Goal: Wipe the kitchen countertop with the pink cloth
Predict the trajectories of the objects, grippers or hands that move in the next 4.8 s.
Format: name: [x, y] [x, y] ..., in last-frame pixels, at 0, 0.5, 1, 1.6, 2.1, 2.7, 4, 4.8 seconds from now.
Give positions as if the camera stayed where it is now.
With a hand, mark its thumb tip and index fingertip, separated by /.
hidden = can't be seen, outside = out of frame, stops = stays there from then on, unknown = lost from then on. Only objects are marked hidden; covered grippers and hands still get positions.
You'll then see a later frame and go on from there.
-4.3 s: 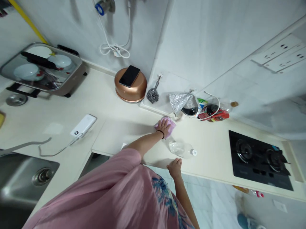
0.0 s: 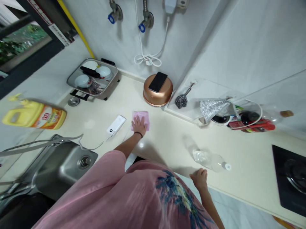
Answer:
pink cloth: [141, 120] [148, 113] [139, 112] [185, 143] [185, 134] [170, 127] [130, 138] [182, 158]
left hand: [146, 125]/[143, 118] [152, 118]/[151, 111] [144, 115]/[140, 109] [185, 150]/[190, 144] [186, 141]/[190, 134] [173, 134]/[175, 126] [136, 144]/[135, 135] [179, 166]/[186, 161]

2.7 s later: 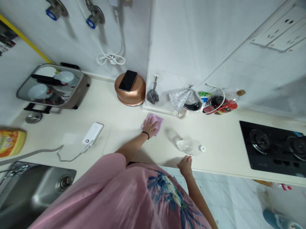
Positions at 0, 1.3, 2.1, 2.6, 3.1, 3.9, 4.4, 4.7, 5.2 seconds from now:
pink cloth: [153, 123] [113, 143] [168, 150] [126, 132] [127, 132] [147, 133] [162, 148] stops
white power bank with cable: [93, 134] [93, 134] [93, 134] [93, 134] [94, 132] [107, 133] [129, 128] stops
left hand: [156, 129]/[157, 122] [120, 148]/[117, 140] [166, 159]/[172, 152] [132, 137]/[128, 129] [100, 135]/[90, 128] [112, 135]/[104, 127] [132, 132]/[129, 122] [142, 136]/[142, 130] [147, 143]/[149, 138]

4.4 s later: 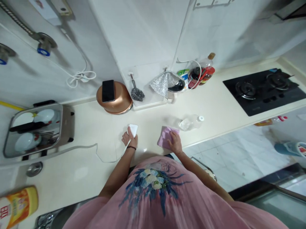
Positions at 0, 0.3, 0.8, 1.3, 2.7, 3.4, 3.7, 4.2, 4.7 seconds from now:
pink cloth: [168, 137] [167, 138] [168, 137] [163, 136] [158, 127] [157, 134] [166, 130] [167, 126] [162, 136]
left hand: [135, 136]/[128, 128] [146, 135]/[143, 129] [153, 138]/[153, 133] [140, 152]/[141, 145] stops
right hand: [169, 140]/[169, 133] [172, 137]/[176, 129] [167, 139]/[164, 135] [162, 136]/[158, 135] [159, 131]/[155, 127] [159, 139]/[153, 135] [168, 130]/[164, 129] [168, 130]/[165, 126] [161, 140]/[157, 137]

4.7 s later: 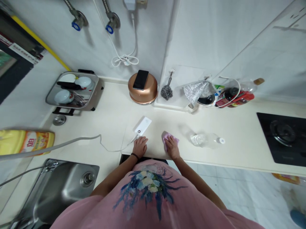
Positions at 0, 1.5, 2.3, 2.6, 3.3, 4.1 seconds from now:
pink cloth: [169, 141] [174, 145] [167, 145] [181, 135] [181, 132] [148, 133]
white power bank with cable: [143, 126] [143, 126] [143, 126] [143, 126] [139, 130] [116, 139]
left hand: [145, 146]/[148, 140] [144, 145]/[147, 140] [145, 146]/[149, 141] [146, 137]/[145, 129] [142, 135]/[136, 125] [120, 144]/[110, 138]
right hand: [167, 144]/[164, 139] [172, 149]/[169, 143] [164, 148]/[162, 143] [177, 137]/[177, 131] [178, 135]/[177, 129] [146, 139]/[142, 135]

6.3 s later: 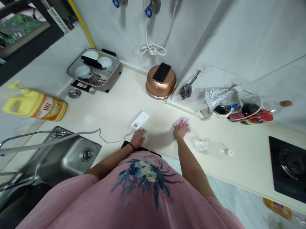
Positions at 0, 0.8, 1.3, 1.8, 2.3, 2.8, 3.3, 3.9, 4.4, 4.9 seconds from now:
pink cloth: hidden [180, 142] [176, 148] [193, 158] [190, 150] [172, 136] [177, 119] [185, 132] [162, 129] [157, 130]
left hand: [143, 138]/[147, 132] [146, 137]/[150, 131] [146, 136]/[150, 130] [145, 128]/[147, 122] [147, 131]/[148, 123] [146, 137]/[150, 132] [142, 139]/[145, 134] [152, 138]/[157, 134] [162, 138]/[167, 130] [158, 136]/[161, 128]

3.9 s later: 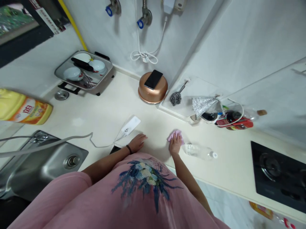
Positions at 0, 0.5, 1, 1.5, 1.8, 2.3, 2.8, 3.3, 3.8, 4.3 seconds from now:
pink cloth: [175, 137] [153, 134] [149, 135] [145, 136] [145, 135] [148, 132] [174, 149] [157, 122] [182, 131] [152, 115]
clear plastic bottle: [200, 151] [200, 151] [200, 152] [176, 151] [175, 156] [206, 154] [210, 160] stops
left hand: [143, 143]/[148, 139] [153, 143]/[158, 135] [149, 141]/[152, 133] [146, 141]/[150, 134] [146, 141]/[150, 134] [150, 137]/[152, 130] [174, 152]/[180, 150] [161, 125]/[160, 118] [182, 138]/[187, 134] [157, 120]/[155, 112]
right hand: [171, 139]/[173, 133] [157, 140]/[160, 133] [192, 152]/[205, 155] [178, 149]/[176, 146] [176, 155]/[173, 154] [200, 156]/[211, 153] unknown

